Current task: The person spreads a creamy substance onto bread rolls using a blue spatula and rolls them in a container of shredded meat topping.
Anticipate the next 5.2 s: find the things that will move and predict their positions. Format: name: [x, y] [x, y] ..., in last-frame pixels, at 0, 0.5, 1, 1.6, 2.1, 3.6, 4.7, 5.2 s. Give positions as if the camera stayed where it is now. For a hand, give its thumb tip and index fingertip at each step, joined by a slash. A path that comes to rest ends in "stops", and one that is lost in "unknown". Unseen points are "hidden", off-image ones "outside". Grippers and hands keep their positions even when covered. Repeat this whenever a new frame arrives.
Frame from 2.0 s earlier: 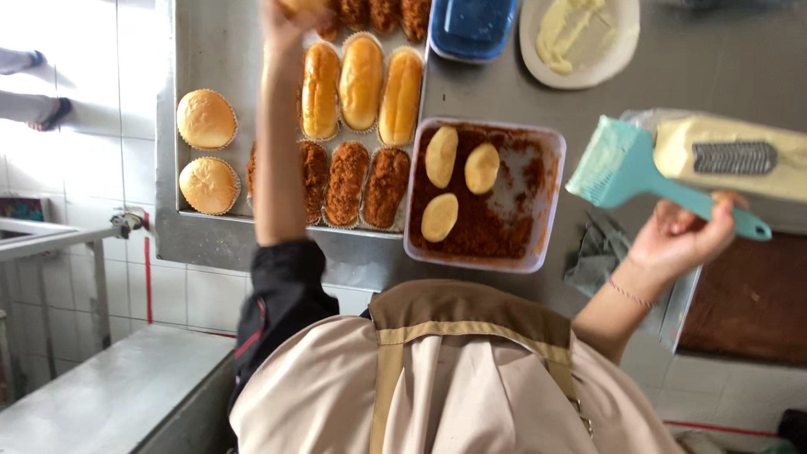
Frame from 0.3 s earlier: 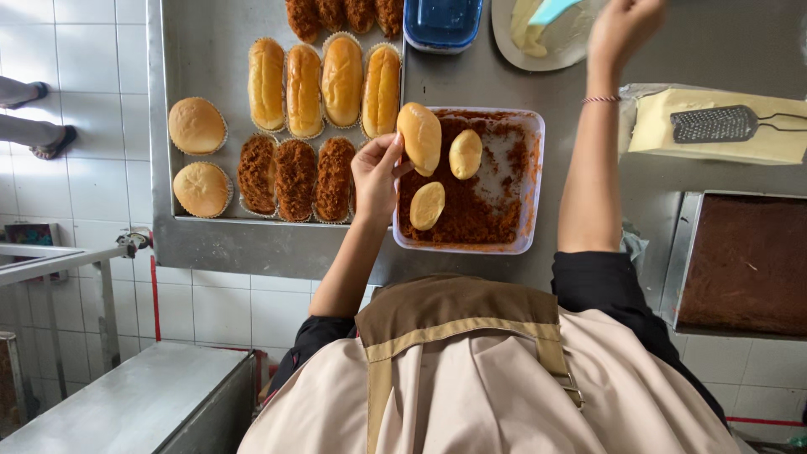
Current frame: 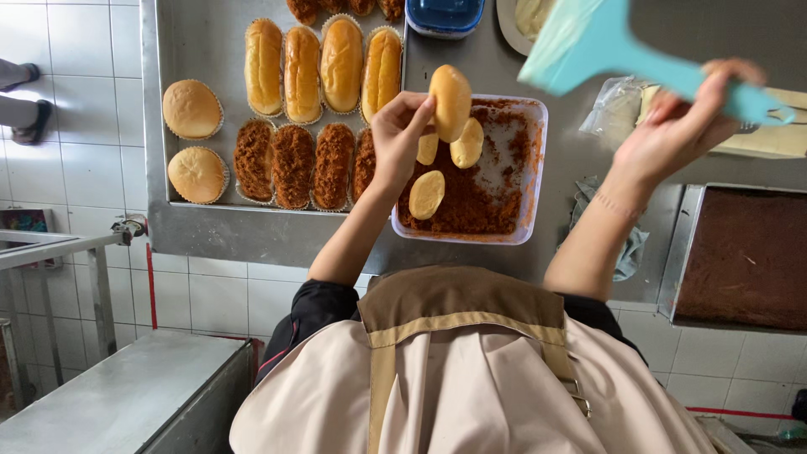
turquoise spatula brush: [637, 58] [579, 153] [554, 175] [569, 159] [555, 41] [575, 165] hidden hidden
small oval bread roll: [450, 102] [466, 125] [460, 117] [454, 148] [451, 155] [449, 120] [481, 195] [476, 221]
left hand: [429, 103]/[436, 103] [455, 122]/[456, 124] [437, 115]/[444, 116] [429, 133]/[433, 135] [428, 141]/[432, 143] [423, 109]/[429, 110] [480, 200]/[477, 197] [469, 195]/[458, 195]
right hand: [723, 84]/[723, 79] [645, 157]/[637, 156] [610, 192]/[609, 184] [636, 159]/[623, 157] [673, 25]/[648, 39] [637, 174]/[628, 172] [633, 76]/[610, 93] unknown

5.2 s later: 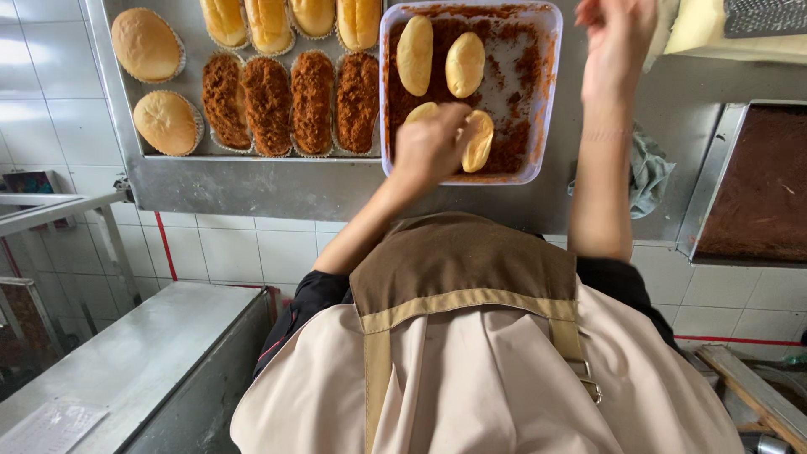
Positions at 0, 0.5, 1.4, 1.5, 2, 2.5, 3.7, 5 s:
small oval bread roll: [420, 120] [425, 120] [428, 129] [428, 129] [429, 130] [429, 127] [434, 135] [418, 159]
left hand: [470, 127]/[458, 127] [341, 106]/[344, 104] [354, 111]/[356, 109] [355, 111]/[356, 109] [355, 112]/[357, 110] [355, 115]/[357, 112] [358, 119]/[363, 116] [357, 120]/[364, 117]

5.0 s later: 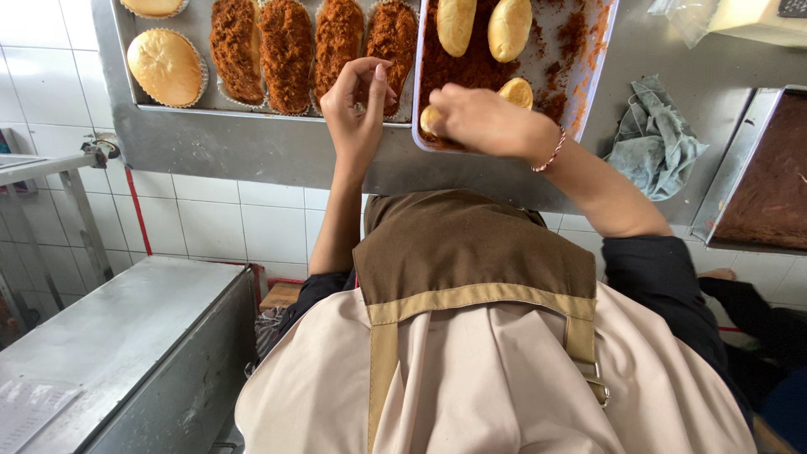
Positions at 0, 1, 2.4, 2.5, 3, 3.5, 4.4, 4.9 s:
small oval bread roll: [436, 120] [482, 73] [435, 122] [434, 121] [447, 117] [503, 80] hidden hidden
left hand: [379, 67]/[386, 64] [372, 69]/[379, 63] [371, 69]/[376, 67] [373, 70]/[377, 66] [373, 70]/[380, 65] [435, 90]/[420, 61] outside unknown
right hand: [436, 129]/[450, 120] [503, 67]/[488, 54] [441, 119]/[447, 122] [439, 120]/[443, 123] [443, 119]/[453, 114] [526, 58]/[525, 60] [577, 4]/outside [568, 4]/outside

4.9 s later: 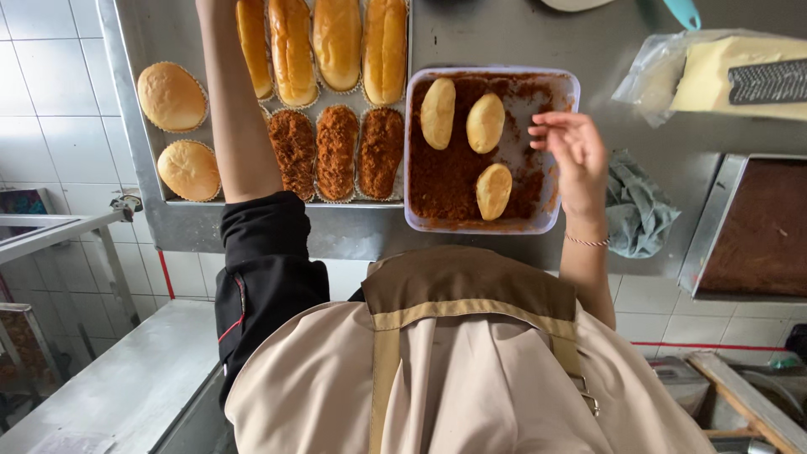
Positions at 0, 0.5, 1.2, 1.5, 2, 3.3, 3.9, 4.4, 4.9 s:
plump oval bread roll: [485, 122] [476, 128] [485, 139] [474, 147] [450, 178] [427, 202] [447, 180] [437, 190] [443, 172]
right hand: [554, 130]/[552, 117] [492, 139]/[484, 142] [484, 151]/[485, 148] [480, 160]/[480, 153] [455, 200]/[456, 200] [439, 209]/[445, 210] [461, 184]/[455, 178] [452, 190]/[460, 192] [435, 204]/[437, 191]

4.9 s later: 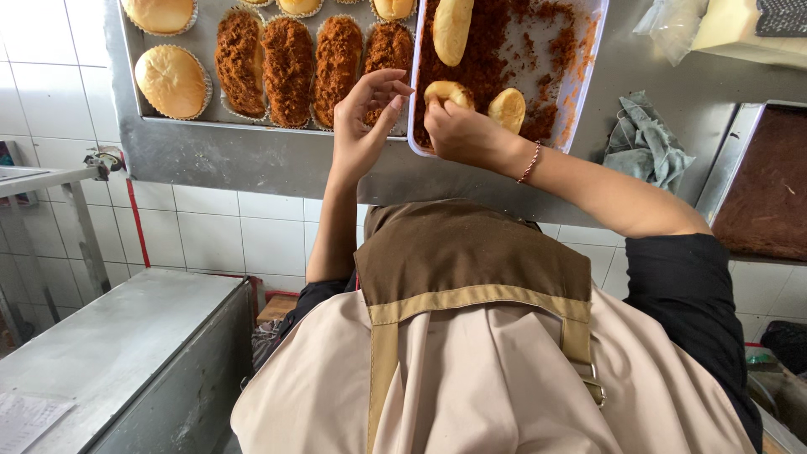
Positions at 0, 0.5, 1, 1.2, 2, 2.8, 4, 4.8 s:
plump oval bread roll: [449, 98] [438, 114] [449, 107] [447, 115] [449, 117] [454, 93] hidden hidden
longer oval bread roll: [453, 26] [453, 26] [453, 26] [453, 26] [453, 26] [453, 26] outside [450, 23]
left hand: [400, 99]/[401, 72] [395, 101]/[396, 76] [396, 99]/[399, 72] [398, 97]/[400, 74] [418, 90]/[352, 36] [481, 120]/[408, 35] unknown
right hand: [438, 130]/[442, 115] [443, 122]/[453, 119] [468, 102]/[473, 106] [466, 112]/[469, 115] [466, 120]/[467, 118] [474, 99]/[472, 91] [469, 4]/[461, 1] [459, 42]/[463, 44]

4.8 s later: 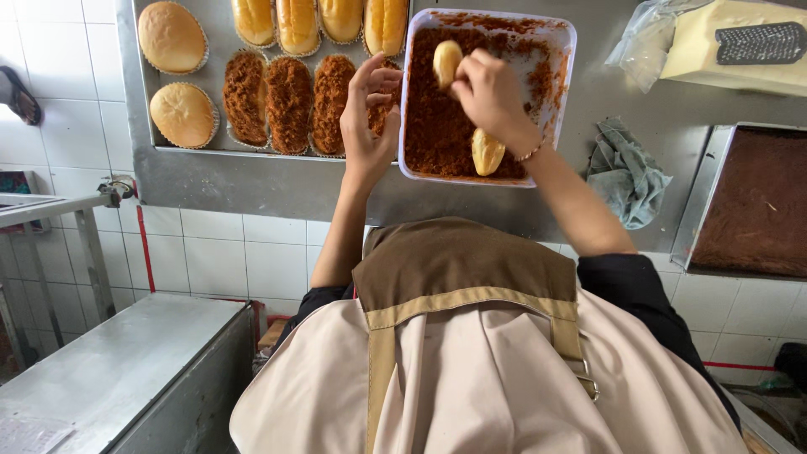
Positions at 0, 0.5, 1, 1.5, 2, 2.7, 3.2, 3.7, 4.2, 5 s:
longer oval bread roll: [448, 66] [452, 80] [445, 77] [441, 81] [438, 85] [454, 92] [465, 76] [456, 83] [465, 74] [484, 75]
left hand: [390, 109]/[378, 58] [396, 109]/[388, 59] [398, 112]/[389, 62] [392, 115]/[380, 62] [386, 118]/[373, 65] [388, 116]/[377, 63] [404, 109]/[399, 69] [411, 109]/[395, 69] [465, 112]/[409, 28] [413, 92]/[357, 37]
right hand: [456, 82]/[460, 84] [463, 97]/[468, 99] [439, 98]/[441, 89] [433, 114]/[442, 104] [454, 91]/[457, 93] [478, 101]/[470, 96] [468, 80]/[461, 77] [469, 87]/[465, 91] [482, 94]/[481, 88] [501, 80]/[487, 66]

